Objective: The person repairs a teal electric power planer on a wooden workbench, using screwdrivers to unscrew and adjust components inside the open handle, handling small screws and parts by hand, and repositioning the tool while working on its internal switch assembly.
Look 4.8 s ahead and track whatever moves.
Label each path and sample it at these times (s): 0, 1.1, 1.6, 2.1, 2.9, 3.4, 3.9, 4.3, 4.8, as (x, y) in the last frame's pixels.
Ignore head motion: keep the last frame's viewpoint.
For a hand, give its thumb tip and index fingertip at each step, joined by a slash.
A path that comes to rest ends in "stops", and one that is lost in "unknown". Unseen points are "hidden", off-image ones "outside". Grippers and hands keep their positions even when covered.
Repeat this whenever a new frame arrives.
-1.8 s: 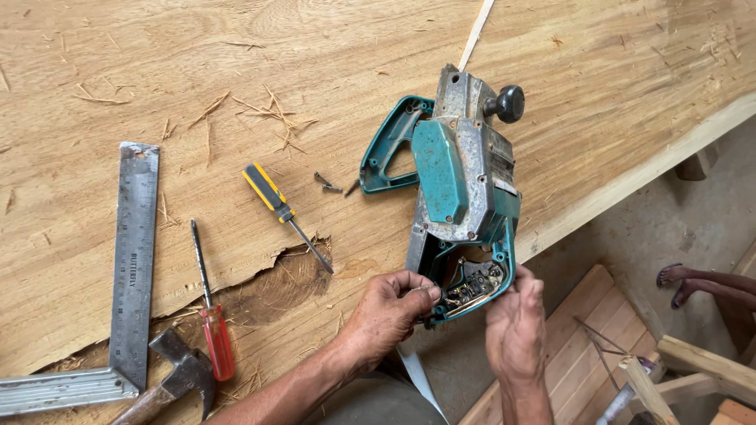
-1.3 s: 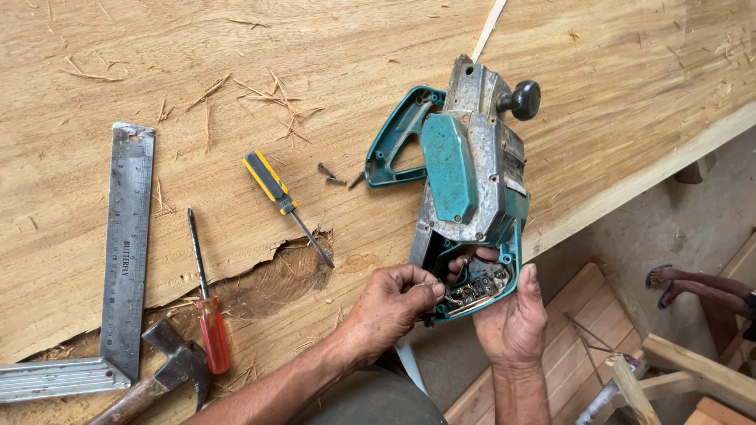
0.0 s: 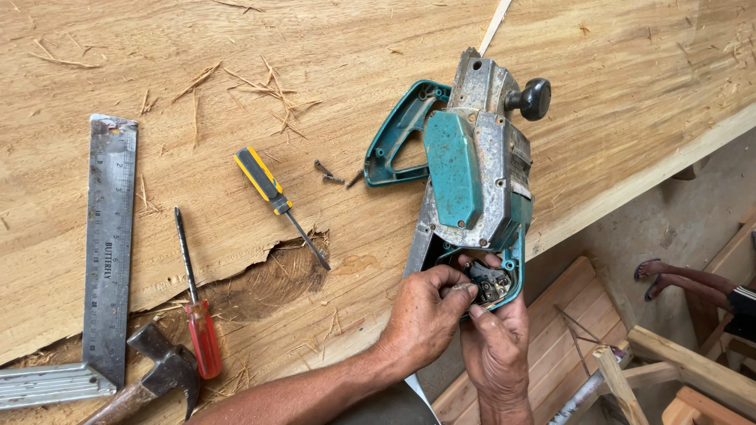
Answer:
left hand: (472, 289)/(471, 292) (472, 291)/(466, 292) (465, 291)/(463, 285) (476, 294)/(478, 280) (473, 298)/(476, 282) (465, 305)/(477, 288) (466, 311)/(480, 293) (469, 307)/(480, 295) (473, 307)/(484, 290)
right hand: (475, 309)/(490, 256) (474, 309)/(487, 258) (474, 310)/(492, 257) (486, 307)/(498, 263) (476, 304)/(496, 263) (481, 304)/(501, 266) (486, 301)/(502, 264) (494, 300)/(508, 262) (494, 301)/(506, 266)

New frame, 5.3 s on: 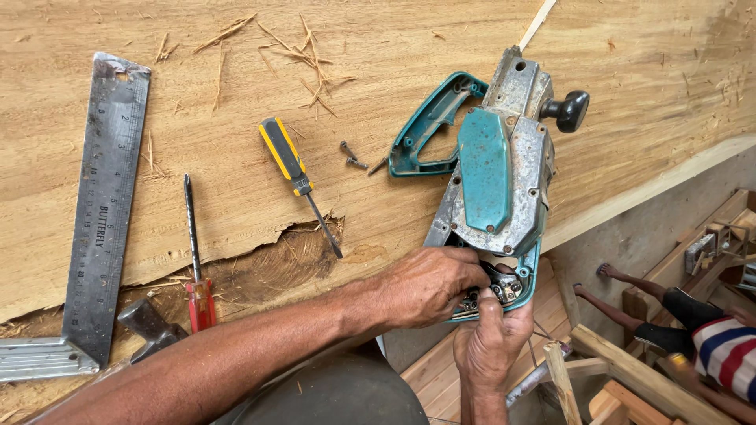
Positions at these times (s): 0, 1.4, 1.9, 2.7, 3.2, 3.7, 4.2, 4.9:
teal and silver electric planer: (500, 185) (583, 185) (560, 175) (548, 174) (547, 173) (545, 172) (544, 173) (517, 171)
left hand: (466, 297)/(483, 287) (483, 380)/(488, 367) (459, 358)/(478, 336) (501, 305)/(492, 296) (501, 301)/(495, 290) (505, 294)/(493, 286) (502, 297)/(490, 288) (255, 272)/(256, 242)
right hand: (484, 291)/(503, 262) (551, 308)/(564, 271) (537, 297)/(551, 259) (542, 300)/(552, 261) (539, 298)/(549, 259) (536, 299)/(551, 258) (535, 299)/(549, 257) (506, 269)/(512, 230)

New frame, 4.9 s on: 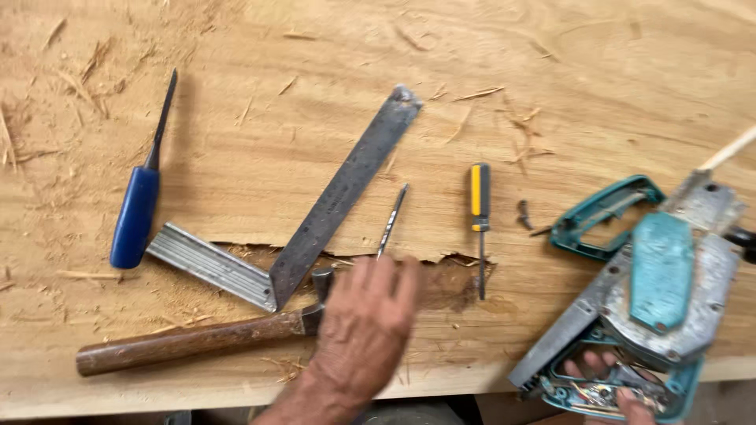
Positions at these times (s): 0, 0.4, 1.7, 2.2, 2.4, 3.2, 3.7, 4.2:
teal and silver electric planer: (659, 289) (651, 286) (675, 306) (675, 308) (676, 308) (678, 307) (670, 307) (668, 313)
yellow and gray flathead screwdriver: (481, 228) (480, 221) hidden hidden hidden (623, 367) (588, 372) (554, 378)
left hand: (395, 287)/(409, 262) (475, 264)/(498, 214) (560, 385)/(550, 371) (559, 386)/(550, 372) (583, 380)/(559, 374) (583, 379)/(570, 373) (558, 374)/(552, 377) (543, 391)/(545, 382)
right hand: (620, 386)/(637, 347) (616, 382)/(635, 350) (638, 406)/(652, 374) (636, 408)/(650, 376) (635, 408)/(649, 376) (634, 408)/(655, 383) (624, 403)/(656, 381) (625, 409)/(654, 383)

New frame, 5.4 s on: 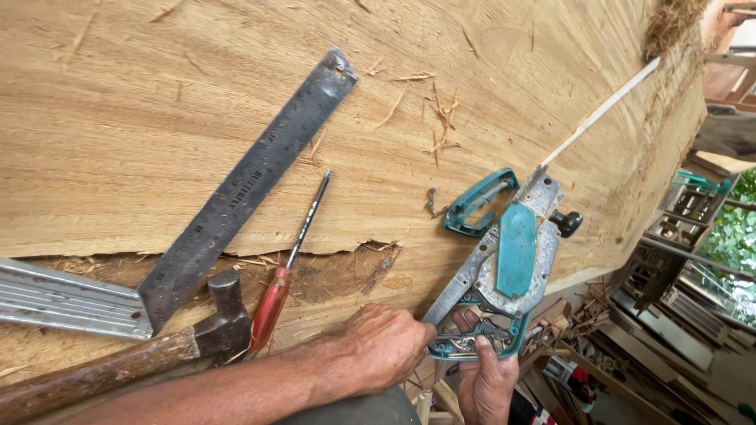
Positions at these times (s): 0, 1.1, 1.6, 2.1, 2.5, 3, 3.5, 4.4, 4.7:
teal and silver electric planer: (514, 262) (496, 270) (497, 269) (498, 271) (498, 273) (497, 274) (487, 270) (472, 276) (468, 276)
yellow and gray flathead screwdriver: (423, 339) (413, 325) (412, 324) (423, 336) (431, 348) (434, 348) (413, 356) (438, 351) (452, 349)
left hand: (420, 353)/(418, 348) (413, 343)/(412, 329) (410, 342)/(409, 326) (416, 359)/(418, 343) (423, 374)/(422, 358) (425, 372)/(422, 361) (410, 363)/(402, 366) (422, 362)/(434, 361) (437, 363)/(442, 363)
right hand: (477, 340)/(493, 312) (468, 344)/(479, 318) (476, 345)/(480, 317) (484, 345)/(480, 318) (497, 358)/(478, 319) (482, 358)/(480, 319) (467, 358)/(474, 323) (455, 368)/(459, 332) (451, 370)/(456, 335)

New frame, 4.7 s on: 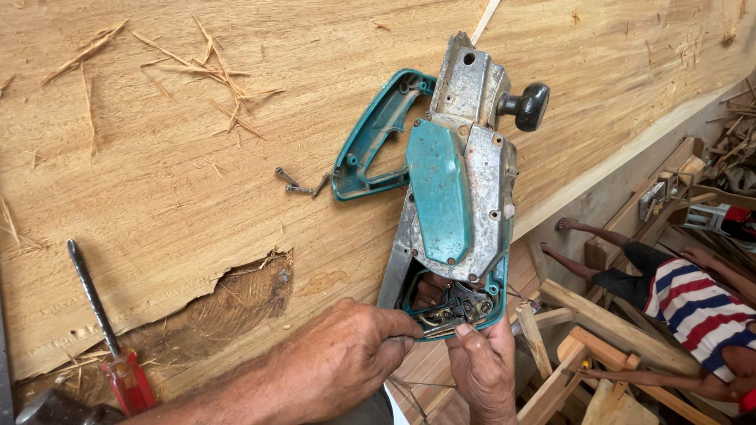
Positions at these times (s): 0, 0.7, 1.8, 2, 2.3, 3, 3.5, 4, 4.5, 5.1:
teal and silver electric planer: (457, 205) (451, 204) (456, 207) (457, 210) (455, 200) (444, 197) (446, 205) stops
yellow and gray flathead screwdriver: (398, 338) (401, 338) (350, 349) (348, 347) (257, 328) (226, 335) stops
red-handled Phillips screwdriver: (116, 351) (116, 351) (116, 351) (116, 351) (116, 351) (117, 315) (360, 347) (390, 334) (398, 333) (390, 334)
left hand: (400, 350)/(419, 340) (385, 364)/(402, 357) (361, 370)/(369, 345) (361, 362)/(365, 341) (267, 345)/(266, 314) (153, 310)/(135, 257) (340, 381)/(364, 328) (391, 360)/(379, 333) (406, 355)/(393, 328) (398, 364)/(386, 336)
right hand: (463, 325)/(467, 279) (457, 324)/(457, 275) (449, 324)/(464, 277) (453, 331)/(468, 283) (447, 296)/(447, 246) (443, 304)/(454, 262) (437, 311)/(451, 274) stops

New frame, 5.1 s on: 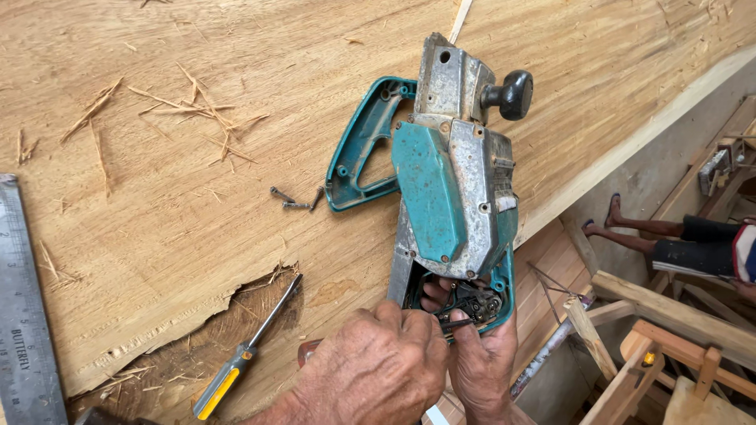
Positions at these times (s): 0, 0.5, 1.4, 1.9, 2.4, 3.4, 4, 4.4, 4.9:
teal and silver electric planer: (452, 204) (452, 203) (457, 201) (459, 200) (456, 194) (459, 192) stops
red-handled Phillips screwdriver: (389, 340) (395, 328) (380, 323) (358, 335) (339, 345) (369, 339) stops
left hand: (416, 371)/(402, 344) (417, 365)/(411, 334) (391, 345)/(399, 311) (347, 364)/(373, 333) (336, 364)/(365, 329) (379, 356)/(399, 323) (387, 351)/(400, 323) stops
right hand: (455, 308)/(466, 276) (455, 311)/(459, 279) (462, 303)/(475, 270) (458, 308)/(473, 271) (529, 309)/(467, 274) (532, 310)/(465, 274) (534, 299)/(468, 274) stops

